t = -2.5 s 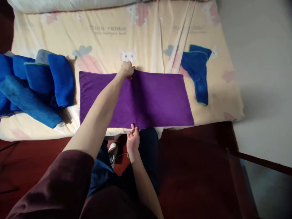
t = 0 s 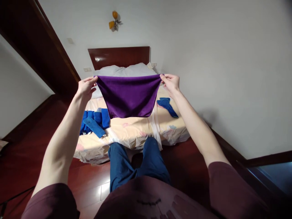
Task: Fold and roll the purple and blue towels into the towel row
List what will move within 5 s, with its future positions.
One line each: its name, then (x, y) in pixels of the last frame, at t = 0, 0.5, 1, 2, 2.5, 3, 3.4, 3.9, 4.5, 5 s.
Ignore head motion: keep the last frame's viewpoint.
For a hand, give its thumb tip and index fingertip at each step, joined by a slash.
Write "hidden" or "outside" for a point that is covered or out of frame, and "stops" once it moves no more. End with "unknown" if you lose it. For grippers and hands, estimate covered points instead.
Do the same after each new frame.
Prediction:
purple towel: (130, 95) (132, 99) (136, 112) (133, 121) stops
left hand: (99, 77)/(97, 79) (101, 80)/(97, 84) (108, 96)/(104, 95) (120, 131)/(118, 131) (119, 134)/(119, 136) (118, 136)/(117, 137) (129, 127)/(127, 123) (126, 132)/(123, 128) (131, 121)/(130, 117) (125, 115)/(122, 113)
right hand: (160, 72)/(160, 78) (161, 80)/(166, 80) (161, 95)/(164, 94) (148, 124)/(151, 125) (150, 129)/(151, 129) (152, 132)/(152, 133) (137, 125)/(137, 120) (143, 127)/(145, 123) (132, 120)/(132, 117) (139, 114)/(140, 111)

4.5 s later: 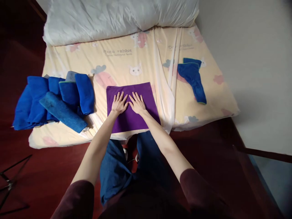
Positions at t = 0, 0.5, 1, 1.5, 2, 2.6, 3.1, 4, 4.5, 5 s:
left hand: (128, 102)/(126, 94) (117, 90)/(112, 84) (119, 92)/(114, 84) (122, 111)/(119, 102) (121, 132)/(119, 119) (112, 131)/(114, 126) (111, 127)/(113, 124) (109, 127)/(111, 125) (108, 123)/(108, 127) (109, 123)/(107, 122)
right hand: (130, 102)/(129, 95) (141, 88)/(144, 82) (145, 93)/(148, 84) (146, 108)/(147, 97) (148, 123)/(147, 112) (161, 125)/(155, 119) (160, 124)/(154, 119) (161, 123)/(156, 119) (158, 118)/(160, 121) (158, 116)/(158, 116)

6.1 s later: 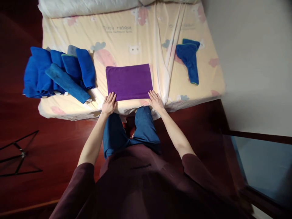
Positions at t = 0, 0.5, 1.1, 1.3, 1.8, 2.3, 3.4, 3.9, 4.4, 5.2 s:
purple towel: (129, 82) (129, 83) (130, 90) (129, 89) (129, 88) (129, 88) (129, 89) (129, 89) (130, 93) (129, 94)
left hand: (117, 103)/(117, 94) (112, 101)/(116, 95) (110, 106)/(111, 103) (111, 104)/(110, 103) (108, 100)/(105, 104) (108, 99)/(106, 103) (118, 106)/(119, 97) (112, 104)/(117, 98) (111, 105)/(110, 102) (108, 100)/(106, 104)
right hand: (149, 100)/(147, 93) (152, 99)/(147, 94) (152, 101)/(150, 99) (151, 99)/(152, 99) (153, 93)/(153, 99) (152, 93)/(154, 98) (150, 101)/(145, 95) (151, 100)/(146, 95) (154, 102)/(150, 96) (151, 94)/(153, 100)

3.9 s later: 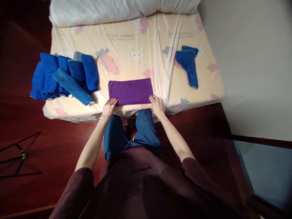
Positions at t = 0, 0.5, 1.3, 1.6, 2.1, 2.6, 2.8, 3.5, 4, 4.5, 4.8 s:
purple towel: (130, 92) (131, 96) (131, 97) (131, 97) (131, 96) (130, 96) (130, 100) stops
left hand: (114, 106)/(119, 101) (113, 107)/(112, 104) (110, 102)/(108, 106) (115, 105)/(111, 100) (125, 108)/(124, 100) (113, 107)/(117, 100) (112, 110)/(116, 104) (110, 101)/(109, 101) (110, 99)/(108, 98) (118, 103)/(118, 106) (113, 98)/(111, 103)
right hand: (152, 103)/(147, 98) (154, 105)/(151, 99) (152, 97)/(154, 103) (153, 100)/(154, 96) (143, 106)/(139, 99) (150, 102)/(146, 95) (151, 105)/(146, 99) (153, 96)/(154, 100) (151, 95)/(152, 99) (143, 104)/(140, 99) (125, 106)/(120, 100)

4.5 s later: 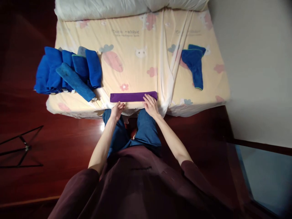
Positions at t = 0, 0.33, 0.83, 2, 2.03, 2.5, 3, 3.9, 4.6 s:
purple towel: (134, 97) (134, 97) (136, 97) (106, 74) (106, 75) (105, 77) (104, 70) stops
blue towel with green trim: (194, 63) (194, 63) (194, 63) (194, 63) (194, 63) (194, 63) (194, 63) (194, 63) (195, 56)
left hand: (120, 101)/(120, 104) (116, 95)/(114, 101) (115, 97)/(112, 100) (104, 93)/(100, 92) (103, 92)/(100, 92) (102, 92)/(99, 91) (104, 113)/(99, 108) (131, 135)/(135, 136) (132, 131)/(135, 131)
right hand: (146, 103)/(143, 98) (127, 105)/(123, 98) (122, 98)/(117, 93) (52, 51)/(66, 50) (53, 51)/(65, 48) (61, 55)/(70, 53) (113, 76)/(120, 63) (194, 90)/(203, 87) (185, 76)/(181, 73)

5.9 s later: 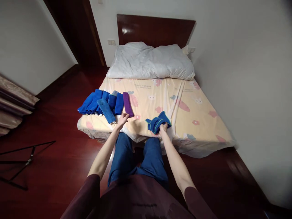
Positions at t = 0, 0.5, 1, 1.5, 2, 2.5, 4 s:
purple towel: (128, 105) (128, 105) (111, 99) (97, 99) (97, 103) stops
blue towel with green trim: hidden (152, 117) (148, 116) (146, 115) (152, 116) (184, 126) (138, 149)
left hand: (129, 114)/(128, 114) (131, 110)/(130, 111) (103, 103)/(103, 100) (102, 109)/(98, 104) (138, 123)/(140, 124) (163, 111)/(164, 104) (141, 129)/(139, 131)

